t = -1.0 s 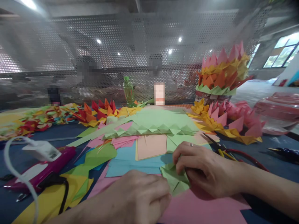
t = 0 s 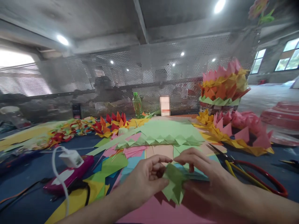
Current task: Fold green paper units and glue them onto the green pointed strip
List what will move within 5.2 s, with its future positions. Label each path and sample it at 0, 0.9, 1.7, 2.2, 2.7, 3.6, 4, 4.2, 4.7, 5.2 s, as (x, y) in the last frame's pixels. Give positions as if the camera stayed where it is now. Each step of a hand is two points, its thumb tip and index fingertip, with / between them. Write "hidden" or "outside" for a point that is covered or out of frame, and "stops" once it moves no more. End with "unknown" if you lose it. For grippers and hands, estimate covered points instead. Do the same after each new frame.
folded green paper unit: (175, 182) (174, 183) (175, 185) (173, 181) (175, 187) (179, 191) (181, 198) (181, 195) (179, 194) (178, 195)
left hand: (177, 185)/(173, 164) (189, 207)/(180, 187) (179, 191)/(180, 176) (175, 193)/(176, 185) (162, 184)/(172, 194) (169, 194)/(169, 204) (168, 203)/(176, 215) (177, 210)/(180, 216) (174, 194)/(166, 204) (168, 197)/(169, 192)
right hand: (188, 182)/(174, 166) (181, 178)/(173, 166) (178, 195)/(170, 160) (182, 182)/(172, 166) (189, 186)/(177, 186) (189, 198)/(192, 204) (185, 201)/(190, 210) (187, 199)/(190, 211) (185, 193)/(196, 204) (188, 196)/(189, 195)

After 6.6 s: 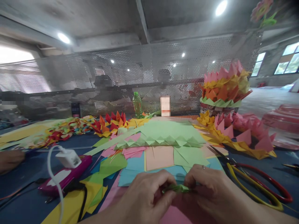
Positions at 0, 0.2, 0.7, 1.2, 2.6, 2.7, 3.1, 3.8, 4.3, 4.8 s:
folded green paper unit: (179, 189) (176, 188) (177, 188) (178, 189) (178, 189) (178, 188) (179, 191) (179, 187) (178, 182) (175, 193)
left hand: (172, 193)/(175, 197) (177, 193)/(172, 201) (169, 189)/(174, 194) (163, 187)/(172, 198) (174, 191)/(169, 210) (175, 191)/(168, 209) (177, 193)/(166, 214) (175, 196)/(165, 213) (168, 189)/(168, 205) (177, 190)/(172, 193)
right hand: (184, 192)/(190, 195) (183, 191)/(189, 197) (181, 192)/(183, 195) (180, 190)/(181, 195) (178, 192)/(181, 201) (179, 190)/(182, 202) (178, 198)/(183, 207) (182, 190)/(201, 204) (182, 181)/(190, 196) (181, 191)/(182, 199)

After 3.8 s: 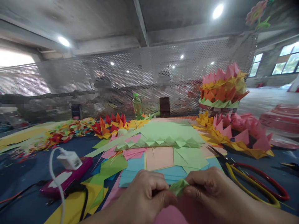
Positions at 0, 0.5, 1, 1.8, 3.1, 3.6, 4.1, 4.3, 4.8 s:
folded green paper unit: (178, 187) (177, 182) (175, 193) (177, 205) (179, 206) (178, 207) (181, 209) stops
left hand: (175, 195)/(166, 213) (167, 189)/(168, 204) (177, 189)/(172, 193) (170, 211)/(174, 203) (171, 210)/(174, 201) (168, 205)/(173, 205) (182, 203)/(181, 207) (180, 208)/(183, 212) (170, 204)/(176, 213)
right hand: (181, 190)/(200, 203) (182, 181)/(189, 196) (181, 191)/(182, 199) (193, 203)/(186, 203) (193, 204)/(189, 204) (195, 203)/(189, 205) (195, 204)/(189, 215) (194, 204)/(189, 217) (193, 204)/(185, 212)

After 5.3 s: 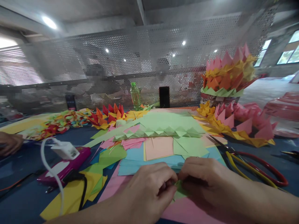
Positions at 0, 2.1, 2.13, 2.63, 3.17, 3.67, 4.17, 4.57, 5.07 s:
folded green paper unit: (179, 189) (180, 185) (180, 185) (178, 188) (179, 185) (178, 185) (178, 187) (174, 190) (177, 183)
left hand: (169, 187)/(174, 193) (175, 200)/(178, 209) (173, 198)/(178, 208) (169, 197)/(173, 202) (178, 196)/(176, 209) (180, 205)/(172, 213) (173, 198)/(173, 205) (171, 181)/(179, 183) (171, 192)/(173, 183)
right hand: (193, 183)/(186, 190) (193, 202)/(196, 211) (193, 202)/(196, 211) (196, 193)/(189, 203) (193, 192)/(190, 204) (189, 192)/(196, 206) (194, 199)/(194, 204) (194, 196)/(196, 202) (192, 176)/(191, 184)

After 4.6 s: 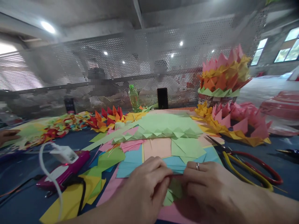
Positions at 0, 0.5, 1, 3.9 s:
folded green paper unit: (172, 192) (175, 184) (175, 169) (180, 176)
left hand: (169, 183)/(176, 185) (169, 193)/(171, 184) (177, 167)/(182, 153) (174, 114)/(170, 110)
right hand: (192, 197)/(193, 203) (189, 177)/(188, 185) (185, 173)/(187, 176) (193, 122)/(191, 122)

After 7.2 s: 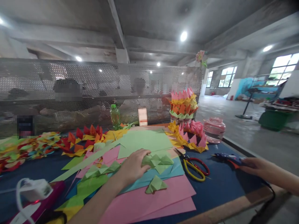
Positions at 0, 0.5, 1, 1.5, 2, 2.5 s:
green pointed paper strip: (126, 166) (127, 165) (127, 169) (120, 165) stops
dark blue hot glue gun: hidden hidden (218, 140) (176, 142) (181, 153) (180, 153)
left hand: (149, 166)/(152, 155) (159, 160)/(158, 153) (160, 165)/(158, 160) (154, 163)/(152, 159) (153, 162)/(153, 160) (153, 161)/(153, 162)

